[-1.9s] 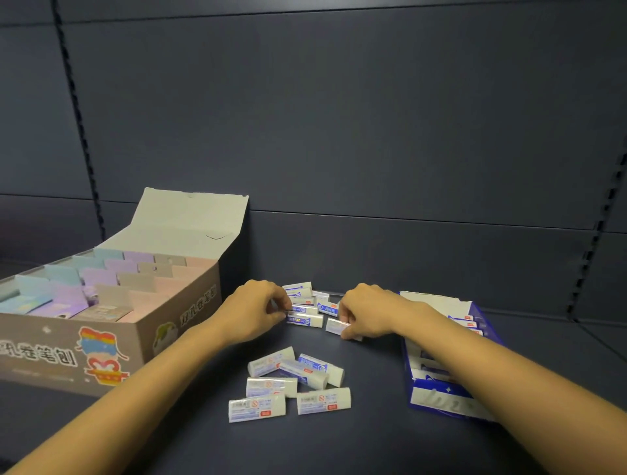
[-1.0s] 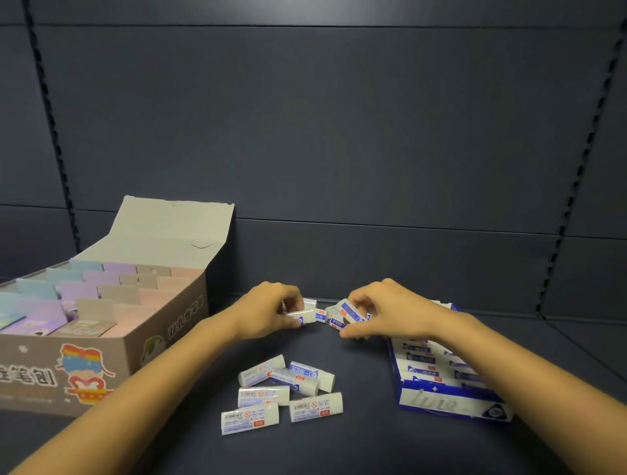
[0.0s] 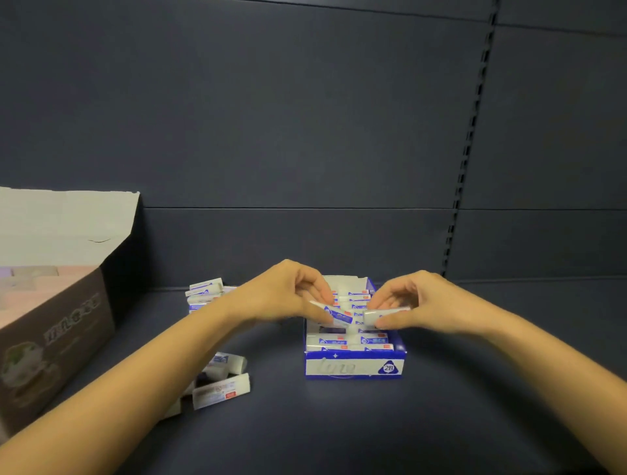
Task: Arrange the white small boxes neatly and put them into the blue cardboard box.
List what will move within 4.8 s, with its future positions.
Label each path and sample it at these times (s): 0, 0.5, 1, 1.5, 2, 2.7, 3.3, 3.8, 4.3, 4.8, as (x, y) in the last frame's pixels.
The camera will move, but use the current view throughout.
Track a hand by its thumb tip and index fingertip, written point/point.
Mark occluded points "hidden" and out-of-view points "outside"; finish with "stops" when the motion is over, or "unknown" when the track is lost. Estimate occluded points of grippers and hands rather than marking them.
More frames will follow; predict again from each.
small white eraser box: (331, 312) (334, 343) (340, 349) (341, 349) (329, 349) stops
small white eraser box: (386, 315) (377, 329) (371, 341) (369, 349) stops
small white eraser box: (209, 307) (209, 307) (209, 307) (209, 307) (209, 307) (209, 307) (211, 307) (215, 314) (241, 282) (319, 280)
small white eraser box: hidden hidden hidden hidden hidden (264, 309) (264, 297) (280, 300) (332, 277) (364, 276)
left hand: (332, 320)/(331, 307) (334, 348)/(338, 340) (330, 349)/(339, 348) (322, 348)/(335, 351) (294, 297)/(296, 297) (178, 307)/(187, 306) (211, 304)/(214, 293) (216, 310)/(228, 297) (253, 285)/(249, 273) (325, 281)/(313, 276)
right hand: (369, 323)/(366, 311) (369, 331)/(360, 322) (368, 340)/(355, 333) (373, 345)/(367, 342) (347, 323)/(342, 324) (261, 315)/(264, 301) (251, 299)/(255, 287) (273, 299)/(284, 289) (326, 271)/(319, 270) (363, 273)/(361, 271)

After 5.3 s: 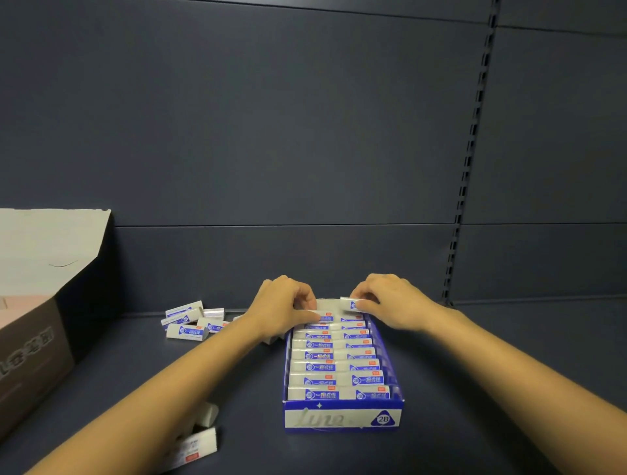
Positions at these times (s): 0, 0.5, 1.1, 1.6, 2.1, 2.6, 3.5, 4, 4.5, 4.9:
small white eraser box: (355, 305) (346, 310) (346, 315) stops
small white eraser box: (187, 333) (187, 333) (187, 333) (187, 333) (184, 335) (189, 336) (230, 313) (312, 319) stops
small white eraser box: (263, 330) (263, 330) (263, 330) (263, 330) (244, 329) (253, 330) (301, 299) (363, 310) (350, 322) (348, 322)
left hand: (322, 313)/(314, 311) (318, 308)/(315, 304) (291, 299)/(294, 291) (178, 316)/(191, 314) (169, 327)/(181, 317) (190, 331)/(195, 320) (234, 318)/(234, 307) (314, 320)/(308, 310) (317, 319)/(313, 307) (317, 317)/(312, 305)
right hand: (349, 301)/(348, 295) (339, 307)/(338, 300) (341, 312)/(337, 303) (261, 314)/(254, 315) (243, 341)/(242, 320) (250, 338)/(249, 334) (288, 307)/(279, 297) (352, 311)/(347, 303) (338, 322)/(333, 310) (336, 322)/(335, 310)

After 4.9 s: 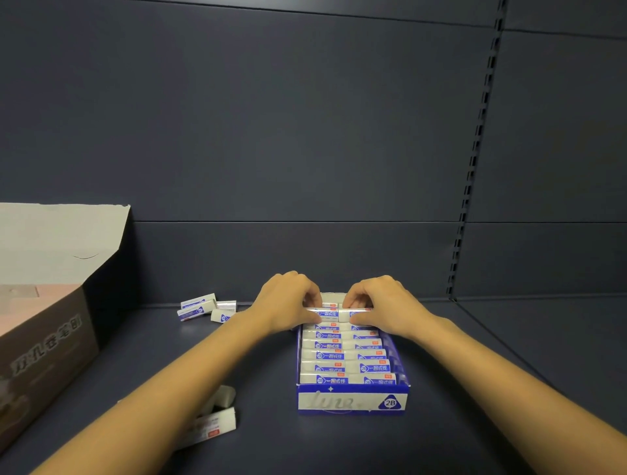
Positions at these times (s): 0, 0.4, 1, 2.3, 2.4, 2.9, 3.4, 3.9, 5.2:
small white eraser box: (196, 310) (196, 310) (192, 307) (317, 315) (323, 319) (323, 322) (324, 323) hidden hidden
small white eraser box: (288, 320) (288, 320) (286, 317) (362, 298) (364, 303) (359, 319) (358, 323) hidden hidden
small white eraser box: (152, 394) (152, 394) (152, 394) (152, 394) (152, 394) (152, 394) (152, 394) (152, 394) (167, 351)
small white eraser box: (188, 400) (188, 400) (188, 400) (188, 400) (188, 400) (188, 400) (188, 400) (188, 400) (241, 344)
left hand: (325, 309)/(321, 298) (307, 294)/(306, 286) (203, 309)/(208, 305) (321, 313)/(317, 299) (328, 314)/(323, 299) (327, 317)/(323, 304) (324, 317)/(322, 306) (228, 319)/(229, 319) (173, 364)/(164, 352)
right hand: (344, 314)/(342, 303) (344, 299)/(335, 295) (277, 309)/(281, 300) (357, 297)/(356, 291) (361, 301)/(360, 295) (356, 315)/(354, 305) (352, 319)/(351, 309) (259, 327)/(256, 330) (234, 346)/(238, 330)

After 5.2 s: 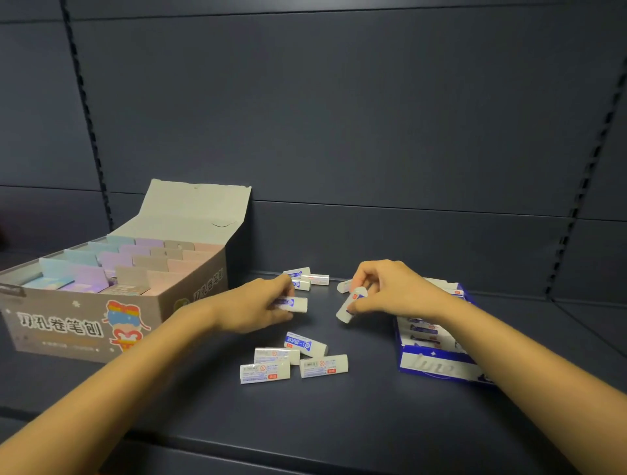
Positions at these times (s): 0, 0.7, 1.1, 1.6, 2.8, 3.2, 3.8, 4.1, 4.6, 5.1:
small white eraser box: (288, 304) (405, 276) (418, 299) (417, 307) hidden hidden hidden hidden hidden hidden
small white eraser box: (352, 305) (467, 290) (476, 295) (458, 307) hidden hidden hidden hidden hidden hidden
small white eraser box: (297, 285) (297, 285) (297, 285) (297, 285) (297, 285) (297, 285) (298, 286) (295, 289) (295, 285) (341, 275)
small white eraser box: (346, 286) (346, 286) (346, 286) (346, 286) (346, 286) (350, 285) (344, 288) (346, 294) (351, 293) (403, 279)
left hand: (294, 314)/(287, 303) (413, 280)/(405, 275) (425, 304)/(416, 294) (420, 304)/(415, 295) (334, 268)/(336, 268) (290, 278)/(298, 272) (301, 281)/(308, 271) (300, 285)/(300, 278) (301, 283)/(303, 273) (347, 285)/(333, 273)
right hand: (344, 306)/(349, 293) (461, 289)/(453, 283) (469, 294)/(462, 284) (452, 303)/(446, 290) (399, 280)/(389, 280) (355, 277)/(350, 275) (336, 281)/(347, 282) (352, 288)/(337, 289) (353, 298)/(345, 284) (401, 285)/(388, 270)

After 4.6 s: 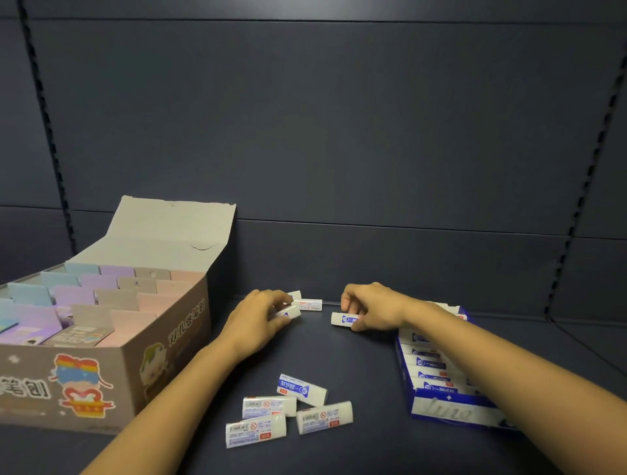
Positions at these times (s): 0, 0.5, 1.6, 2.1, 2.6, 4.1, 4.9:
small white eraser box: (286, 314) (343, 308) (428, 346) (426, 348) hidden hidden hidden
small white eraser box: (347, 319) (407, 306) (472, 348) (469, 353) hidden hidden hidden
small white eraser box: (256, 430) (256, 430) hidden hidden hidden (258, 422) (389, 334)
small white eraser box: (324, 417) (324, 417) (324, 417) (324, 417) (324, 417) (351, 395) (452, 351)
left hand: (292, 312)/(294, 299) (348, 318)/(331, 304) (428, 344)/(423, 331) (424, 342)/(421, 329) (325, 331)/(325, 335) (271, 431)/(272, 414) (400, 341)/(404, 344)
right hand: (350, 327)/(341, 311) (405, 315)/(389, 297) (471, 353)/(457, 332) (467, 350)/(455, 330) (371, 355)/(357, 354) (342, 405)/(321, 387) (444, 366)/(431, 339)

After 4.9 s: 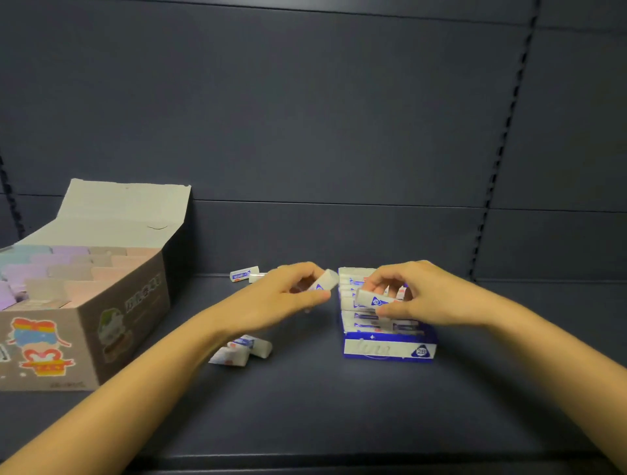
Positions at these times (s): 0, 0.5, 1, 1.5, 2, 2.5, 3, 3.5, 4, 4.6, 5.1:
small white eraser box: (321, 286) (368, 297) (365, 312) (364, 311) (365, 312) (365, 312) (365, 312) (365, 312) (365, 312) (365, 312) hidden
small white eraser box: (377, 300) (420, 299) (410, 306) (399, 314) hidden hidden hidden hidden hidden hidden hidden
small white eraser box: (229, 356) (229, 356) (229, 356) (229, 356) (229, 356) (229, 356) (226, 357) (259, 316) (346, 285) (369, 323) (368, 321)
small white eraser box: (252, 345) (252, 345) (252, 345) (252, 345) (252, 345) (252, 345) (268, 314) (322, 306) (399, 301) (415, 312) (405, 323)
left hand: (330, 291)/(334, 293) (375, 299)/(366, 291) (367, 309)/(358, 303) (363, 308)/(360, 300) (329, 279)/(329, 280) (225, 331)/(227, 330) (230, 358)/(234, 347) (267, 319)/(255, 324) (356, 288)/(349, 282) (374, 322)/(366, 311) (369, 317)/(364, 301)
right hand: (367, 311)/(359, 291) (414, 306)/(406, 289) (405, 309)/(396, 295) (398, 316)/(393, 300) (378, 299)/(371, 291) (250, 321)/(249, 322) (262, 314)/(261, 305) (318, 307)/(307, 292) (391, 296)/(377, 282) (409, 309)/(395, 295) (400, 322)/(393, 308)

